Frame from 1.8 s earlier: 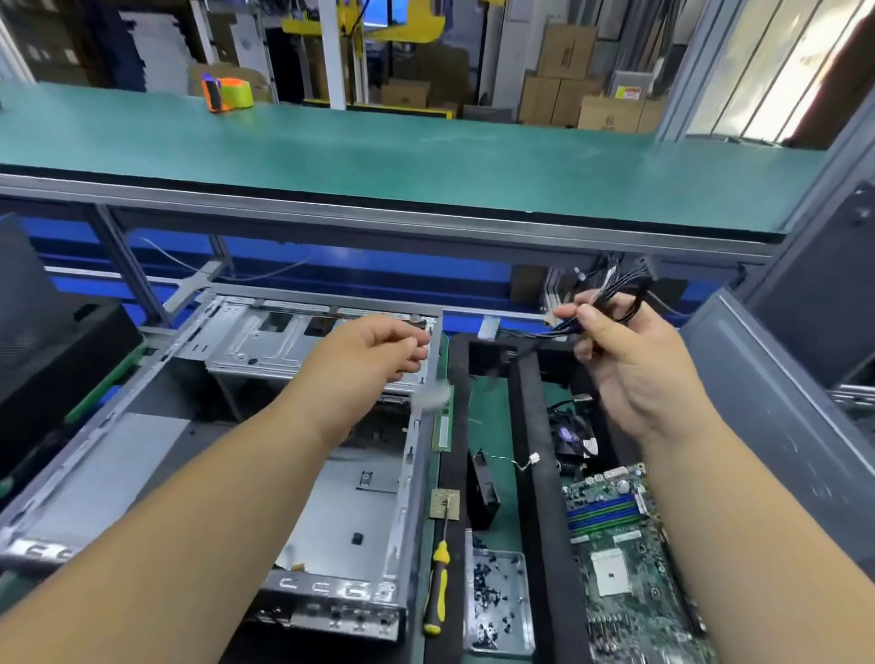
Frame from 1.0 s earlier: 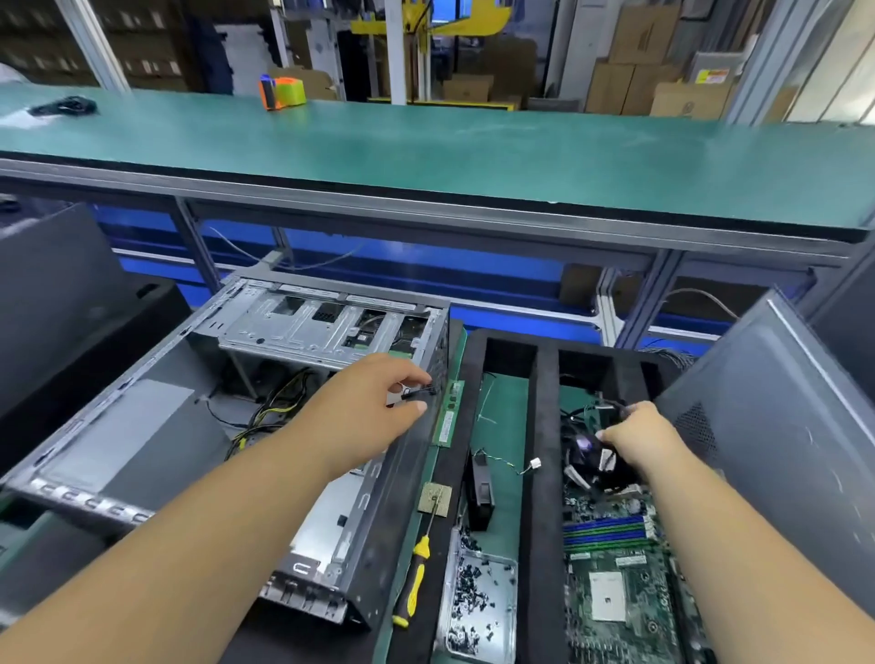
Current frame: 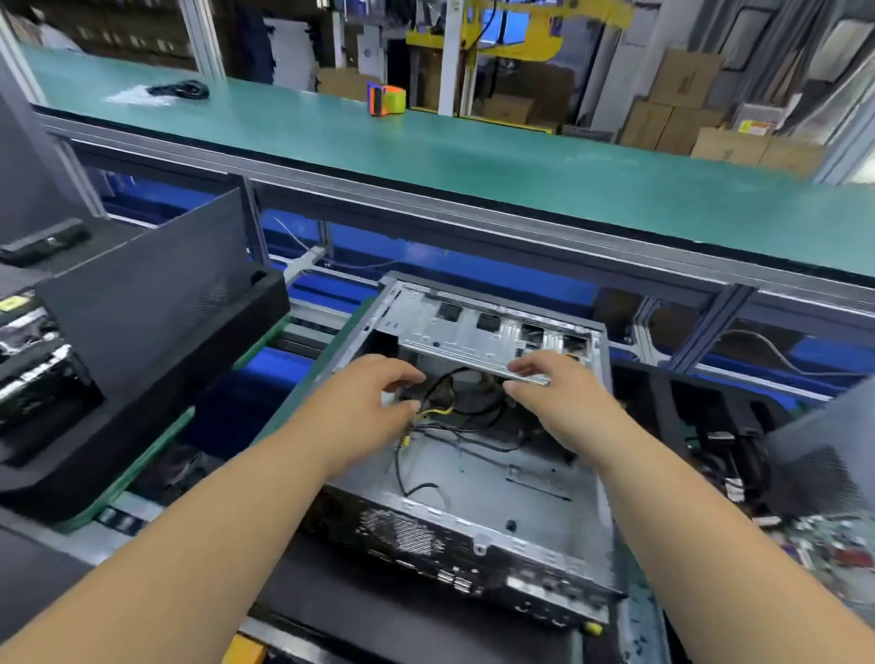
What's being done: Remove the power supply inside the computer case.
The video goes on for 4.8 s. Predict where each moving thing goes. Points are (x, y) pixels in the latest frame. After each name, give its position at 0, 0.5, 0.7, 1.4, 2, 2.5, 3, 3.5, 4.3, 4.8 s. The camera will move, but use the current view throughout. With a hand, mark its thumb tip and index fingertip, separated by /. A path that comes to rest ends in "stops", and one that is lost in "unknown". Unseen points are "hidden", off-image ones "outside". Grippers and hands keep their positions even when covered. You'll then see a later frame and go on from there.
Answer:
gray power supply: (351, 425) (336, 427) (338, 429) (347, 418) (352, 417) (344, 414) (358, 414) stops
left hand: (417, 402)/(427, 376) (306, 490)/(349, 390) (305, 489)/(349, 391) (299, 470)/(345, 389) (305, 466)/(345, 385) (326, 428)/(333, 354) (354, 423)/(345, 357) (358, 429)/(349, 343) (362, 433)/(347, 340) (367, 427)/(345, 338)
right hand: (507, 378)/(506, 366) (355, 391)/(377, 371) (351, 399)/(370, 376) (360, 389)/(381, 364) (362, 398)/(392, 368) (349, 403)/(394, 375) (361, 419)/(396, 388) (367, 425)/(397, 388) (372, 425)/(397, 388) (376, 419)/(393, 380)

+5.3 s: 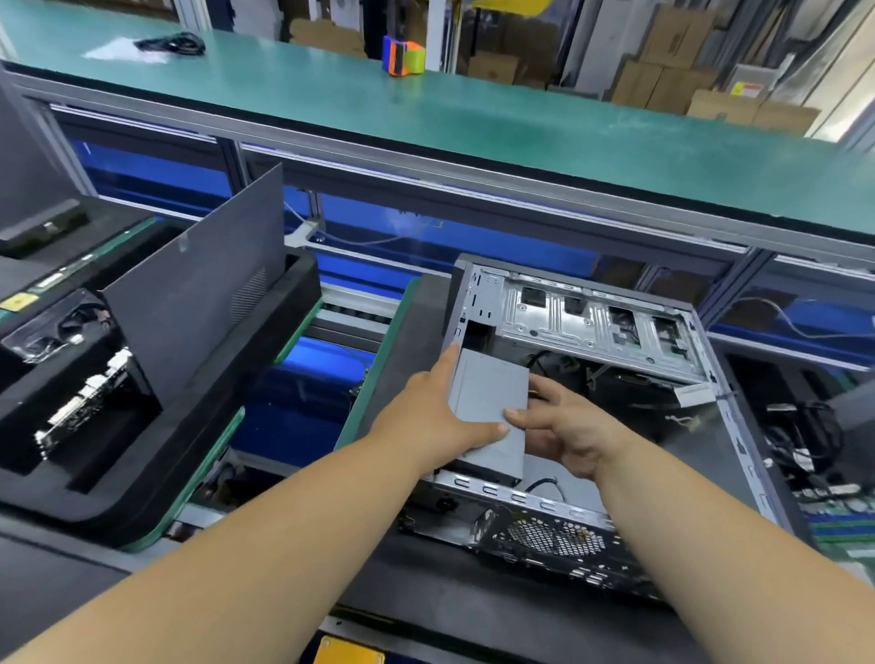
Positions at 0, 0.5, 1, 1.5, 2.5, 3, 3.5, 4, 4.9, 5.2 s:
gray power supply: (489, 415) (489, 405) (504, 407) (501, 431) (601, 373) (724, 307) (636, 310) (483, 297) (474, 250) (460, 242)
left hand: (506, 424)/(456, 337) (508, 429)/(459, 339) (526, 424)/(466, 334) (523, 424)/(459, 334) (527, 333)/(490, 302) (657, 335)/(622, 272) (603, 287)/(565, 276) (438, 294)/(461, 283) (463, 262)/(468, 271) (449, 252)/(453, 264)
right hand: (504, 421)/(499, 380) (505, 410)/(505, 371) (522, 413)/(534, 333) (521, 419)/(458, 378) (659, 415)/(636, 315) (793, 341)/(756, 286) (764, 293)/(677, 280) (589, 424)/(552, 389) (552, 441)/(564, 448) (542, 424)/(569, 450)

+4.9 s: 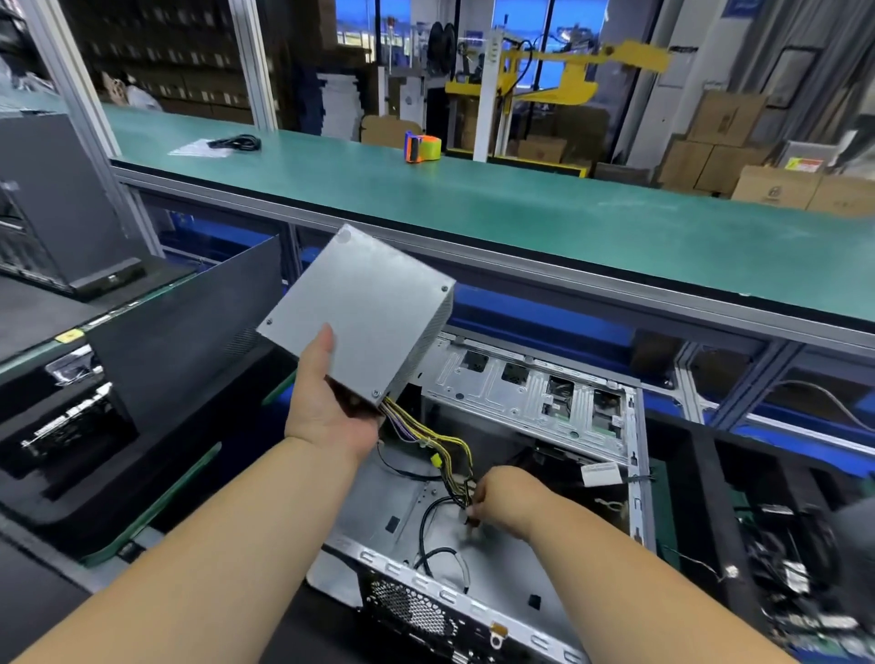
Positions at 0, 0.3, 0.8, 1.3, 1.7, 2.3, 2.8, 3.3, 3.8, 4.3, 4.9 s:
gray power supply: (360, 315) (348, 307) (344, 311) (296, 311) (304, 309) (359, 296) (400, 308) (466, 261) (662, 328) (844, 452) (853, 447)
left hand: (340, 325)/(360, 333) (329, 316)/(348, 326) (320, 316)/(343, 324) (270, 318)/(294, 322) (268, 322)/(299, 323) (303, 306)/(351, 299) (352, 313)/(388, 312) (443, 276)/(468, 281) (614, 332)/(641, 336) (787, 436)/(795, 445) (795, 435)/(808, 448)
right hand: (463, 508)/(481, 519) (454, 489)/(479, 520) (497, 475)/(493, 477) (456, 487)/(456, 426) (449, 450)/(444, 433) (514, 401)/(512, 403) (577, 417)/(579, 388) (677, 451)/(656, 473) outside/(784, 409) outside/(854, 462) outside/(870, 434)

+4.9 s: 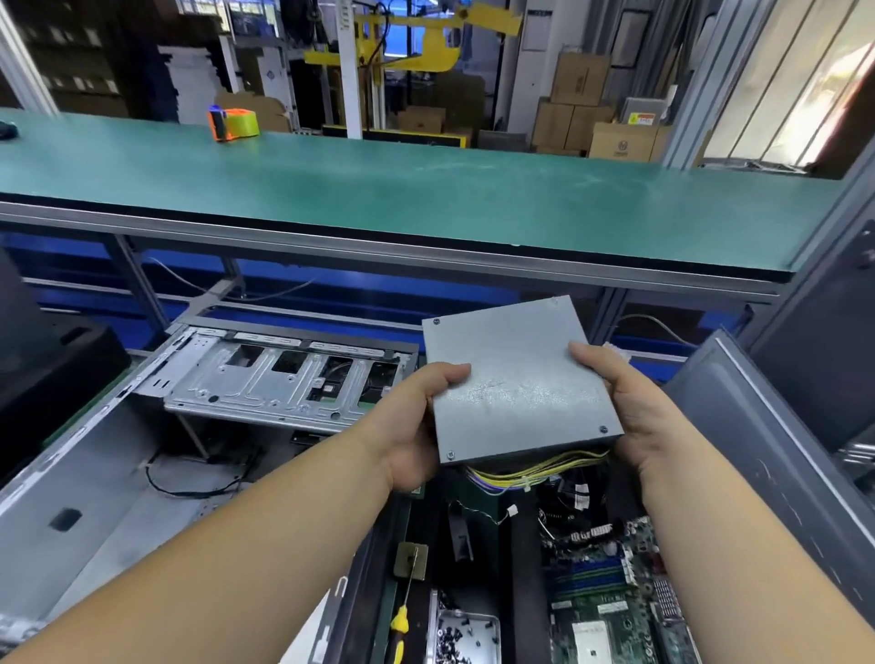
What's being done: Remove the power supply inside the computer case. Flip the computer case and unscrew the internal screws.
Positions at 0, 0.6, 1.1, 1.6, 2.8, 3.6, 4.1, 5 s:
black cable with white tag: (332, 468) (332, 468) (332, 468) (332, 468) (332, 468) (332, 468) (314, 482) hidden
gray power supply: (520, 381) (496, 396) (479, 411) (482, 414) stops
open computer case: (205, 500) (205, 500) (205, 500) (205, 500) (205, 500) (176, 533) (134, 553) (190, 510)
yellow and black screwdriver: (399, 626) (399, 626) (399, 626) (399, 626) outside (352, 551) (353, 528) (355, 492)
left hand: (477, 379)/(491, 389) (399, 410)/(388, 365) (406, 434)/(387, 386) (407, 435)/(388, 391) (147, 583)/(184, 528) (27, 631)/(78, 625) outside/(42, 620) (47, 509)/(25, 559)
right hand: (568, 357)/(551, 364) (489, 361)/(550, 363) (454, 395)/(516, 388) (457, 402)/(529, 396) (422, 598)/(407, 612) (314, 582)/(348, 571) (351, 505)/(360, 511) (344, 516)/(324, 482)

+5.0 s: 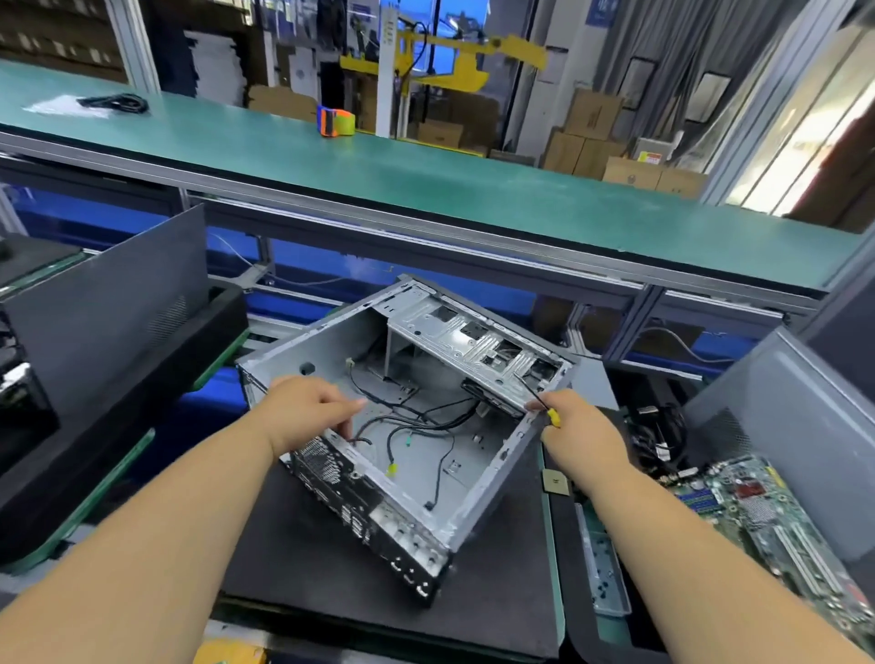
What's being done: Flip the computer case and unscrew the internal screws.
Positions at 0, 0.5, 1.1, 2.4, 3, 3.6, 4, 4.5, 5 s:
open computer case: (410, 424) (413, 415) (434, 409) (423, 413) (386, 410) (377, 413) (388, 411) (411, 412) (437, 414)
yellow and black screwdriver: (551, 413) (567, 400) (587, 413) (588, 417) (526, 435) (486, 437) (520, 395) (539, 417) (558, 440)
left hand: (367, 398)/(354, 431) (499, 464)/(490, 437) (555, 488)/(494, 449) (400, 439)/(390, 452) (321, 405)/(301, 430) (305, 399)/(307, 387) (385, 460)/(302, 405) (397, 469)/(310, 422) (375, 470)/(317, 393)
right hand: (552, 427)/(528, 405) (569, 413)/(542, 377) (585, 424)/(549, 375) (588, 418)/(538, 395) (538, 436)/(502, 408) (506, 441)/(473, 445) (525, 403)/(498, 376) (532, 433)/(508, 385) (553, 446)/(521, 406)

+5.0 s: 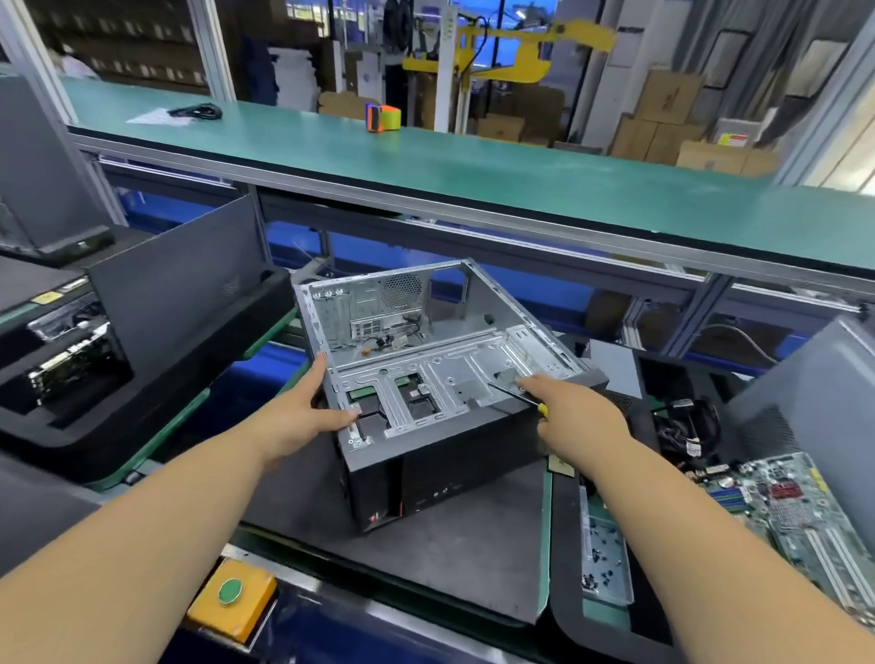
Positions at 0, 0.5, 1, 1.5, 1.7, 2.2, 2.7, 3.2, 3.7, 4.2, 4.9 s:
open computer case: (437, 383) (427, 383) (415, 383) (418, 383) (419, 382) (428, 393) stops
yellow and black screwdriver: (539, 407) (515, 409) (472, 429) (522, 420) (521, 422) (516, 417) (440, 329) (392, 301) (379, 300) stops
left hand: (360, 419)/(325, 354) (323, 399)/(323, 335) (298, 381)/(317, 325) (358, 382)/(342, 334) (359, 384)/(344, 331) (354, 389)/(341, 332) (382, 364)/(384, 340) (391, 369)/(379, 357) (387, 363)/(379, 356) stops
right hand: (544, 418)/(516, 378) (494, 438)/(499, 401) (448, 456)/(468, 425) (503, 414)/(527, 436) (500, 419)/(529, 443) (516, 432)/(511, 425) (438, 332)/(442, 313) (392, 295)/(401, 262) (380, 303)/(373, 272) (364, 284)/(361, 260) (371, 286)/(358, 260)

